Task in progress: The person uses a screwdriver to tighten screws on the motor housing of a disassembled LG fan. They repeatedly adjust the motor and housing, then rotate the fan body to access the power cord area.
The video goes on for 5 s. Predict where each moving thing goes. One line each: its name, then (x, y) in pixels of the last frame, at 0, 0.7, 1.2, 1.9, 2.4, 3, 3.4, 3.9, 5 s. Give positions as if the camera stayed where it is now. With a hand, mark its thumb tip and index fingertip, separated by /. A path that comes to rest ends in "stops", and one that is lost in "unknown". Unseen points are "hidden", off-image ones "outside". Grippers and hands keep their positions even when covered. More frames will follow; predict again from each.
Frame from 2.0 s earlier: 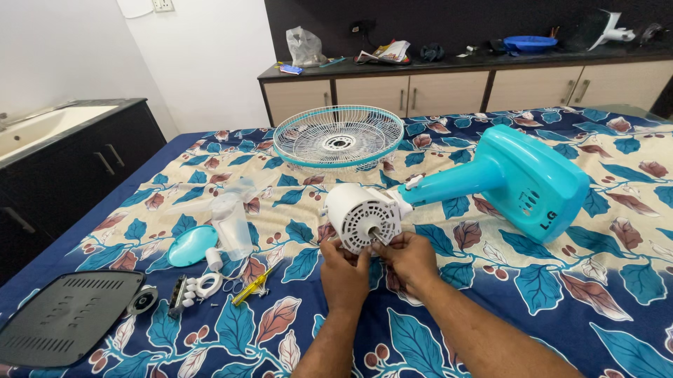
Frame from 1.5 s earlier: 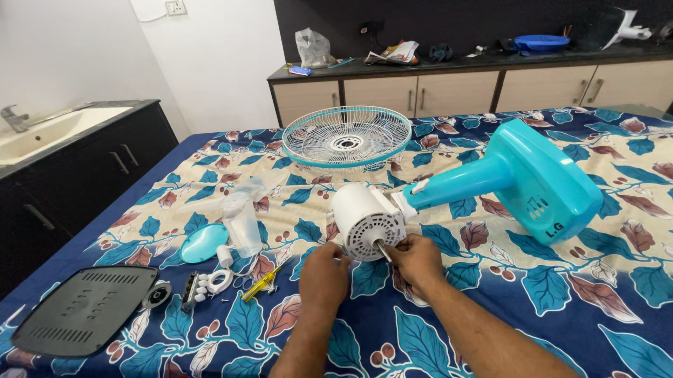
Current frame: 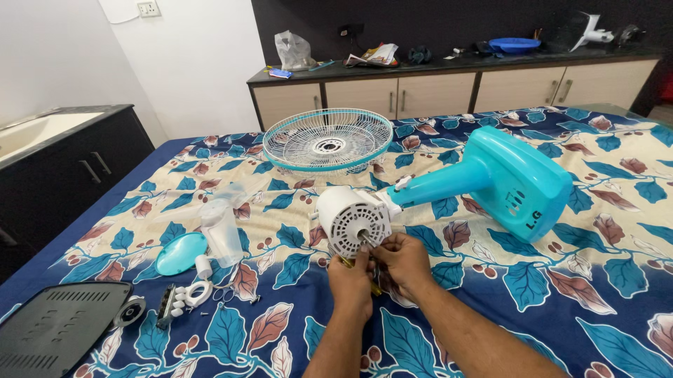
yellow-handled screwdriver: (368, 281) (350, 262) (392, 270) (388, 269) (390, 267) (390, 267) (389, 265) (390, 266) (375, 259)
right hand: (373, 247)/(376, 248) (370, 287)/(378, 241) (402, 298)/(409, 290) (393, 282)/(393, 265) (394, 278)/(394, 264) (396, 280)/(394, 266) (393, 275)/(390, 258) (390, 273)/(394, 262) (370, 263)/(373, 259)

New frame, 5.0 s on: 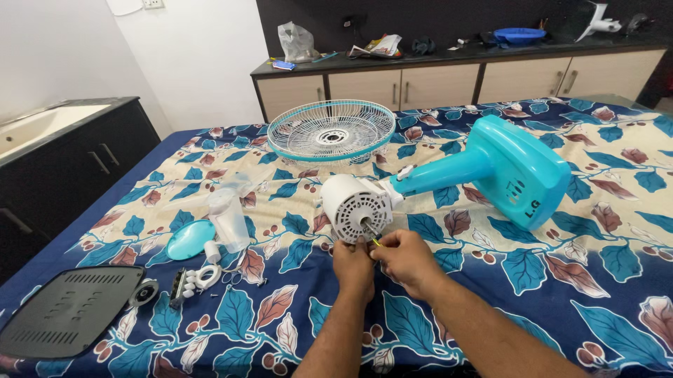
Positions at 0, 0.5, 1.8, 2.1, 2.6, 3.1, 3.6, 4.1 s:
right hand: (373, 250)/(376, 246) (384, 238)/(378, 248) (382, 246)/(381, 251) (385, 240)/(379, 249) (385, 248)/(392, 247) (384, 246)/(389, 241) (382, 243)/(383, 246) (380, 238)/(380, 253)

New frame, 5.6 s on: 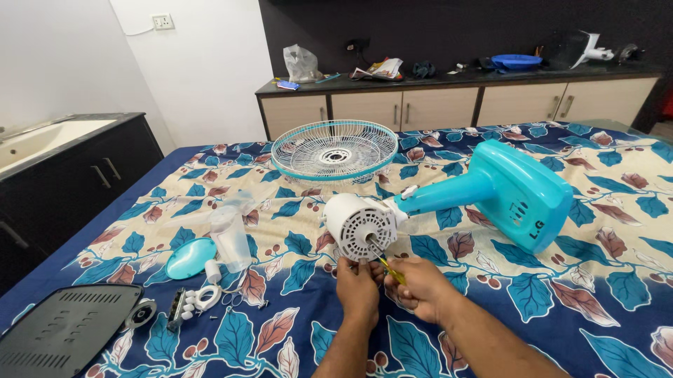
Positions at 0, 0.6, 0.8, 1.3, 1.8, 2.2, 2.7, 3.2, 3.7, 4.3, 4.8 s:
yellow-handled screwdriver: (390, 270) (388, 261) (389, 264) (389, 264) (390, 255) (392, 265) (390, 258) (388, 260) (387, 261) (392, 266) (389, 259)
right hand: (391, 259)/(388, 272) (389, 260)/(394, 278) (392, 257)/(392, 273) (388, 253)/(387, 267) (392, 261)/(393, 258) (396, 256)/(392, 262) (389, 257)/(392, 265) (391, 266)/(393, 265) (390, 268)/(393, 261) stops

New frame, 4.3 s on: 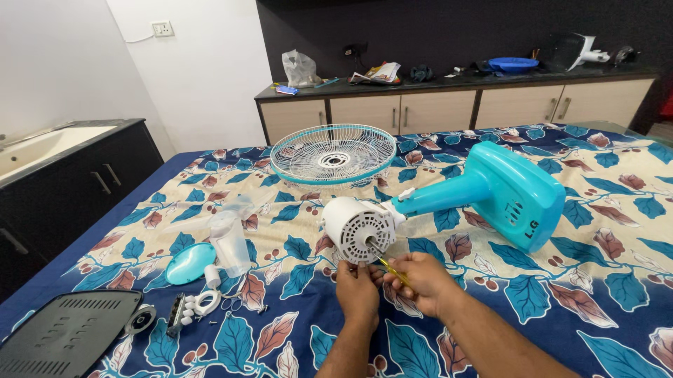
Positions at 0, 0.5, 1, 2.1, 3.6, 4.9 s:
turquoise LG fan body with white motor: (452, 191) (452, 192) (452, 194) (455, 193) (472, 196) (476, 200)
yellow-handled screwdriver: (391, 270) (389, 262) (390, 272) (447, 270) (585, 257) (590, 256)
left hand: (363, 262)/(364, 266) (364, 262)/(365, 264) (363, 262)/(364, 265) (367, 268)/(365, 267) (365, 249)/(379, 265) (323, 233)/(315, 224)
right hand: (394, 261)/(393, 265) (391, 268)/(396, 264) (394, 262)/(384, 269) (441, 274)/(445, 270) (548, 244)/(584, 246) (549, 243)/(592, 247)

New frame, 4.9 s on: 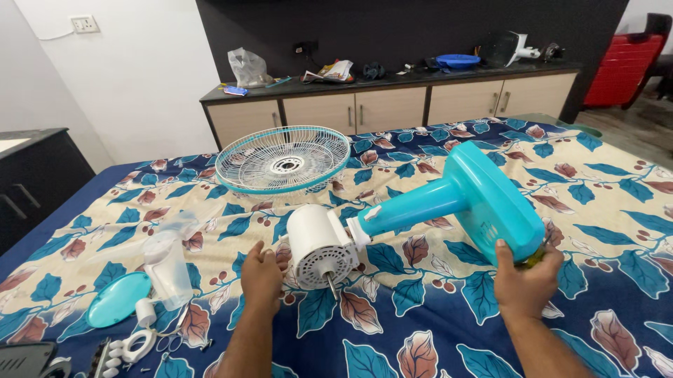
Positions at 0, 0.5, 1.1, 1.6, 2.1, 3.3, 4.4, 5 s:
yellow-handled screwdriver: (537, 253) (525, 260) (526, 255) (525, 254) (445, 285) (319, 340) (197, 306) (197, 306)
left hand: (271, 251)/(263, 241) (276, 236)/(284, 235) (273, 234)/(284, 245) (270, 234)/(280, 245) (281, 291)/(266, 278) (300, 357)/(296, 356) (160, 363)/(163, 352) (181, 354)/(175, 352)
right hand: (499, 243)/(538, 243) (496, 244)/(519, 245) (492, 240)/(523, 252) (488, 244)/(538, 245) (420, 306)/(435, 271) (326, 356)/(324, 321) (350, 316)/(361, 310) (350, 318)/(359, 309)

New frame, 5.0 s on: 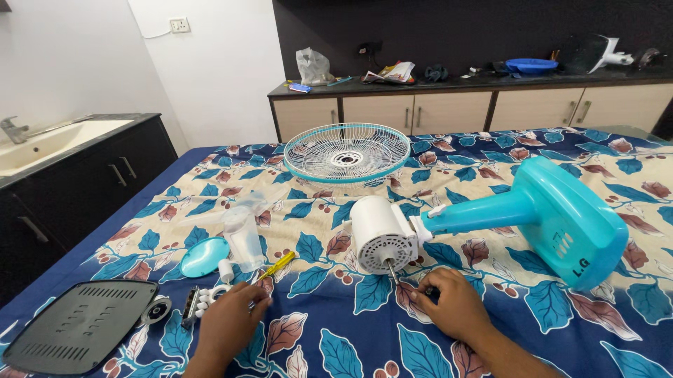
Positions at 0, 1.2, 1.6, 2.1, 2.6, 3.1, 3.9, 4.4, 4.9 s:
small metal screw: hidden (369, 270) (373, 269) (380, 258) (381, 252) hidden hidden hidden hidden
left hand: (269, 302)/(264, 300) (372, 269)/(364, 267) (374, 271)/(368, 267) (380, 259)/(375, 255) (382, 255)/(376, 255) (383, 253)/(365, 253) (381, 255)/(358, 240) (386, 255)/(358, 240) (384, 255)/(362, 245)
right hand: (414, 297)/(423, 291) (388, 282)/(384, 287) (388, 298)/(387, 267) (391, 299)/(388, 273) (391, 300)/(388, 270) (391, 301)/(388, 271) (382, 298)/(391, 280) stops

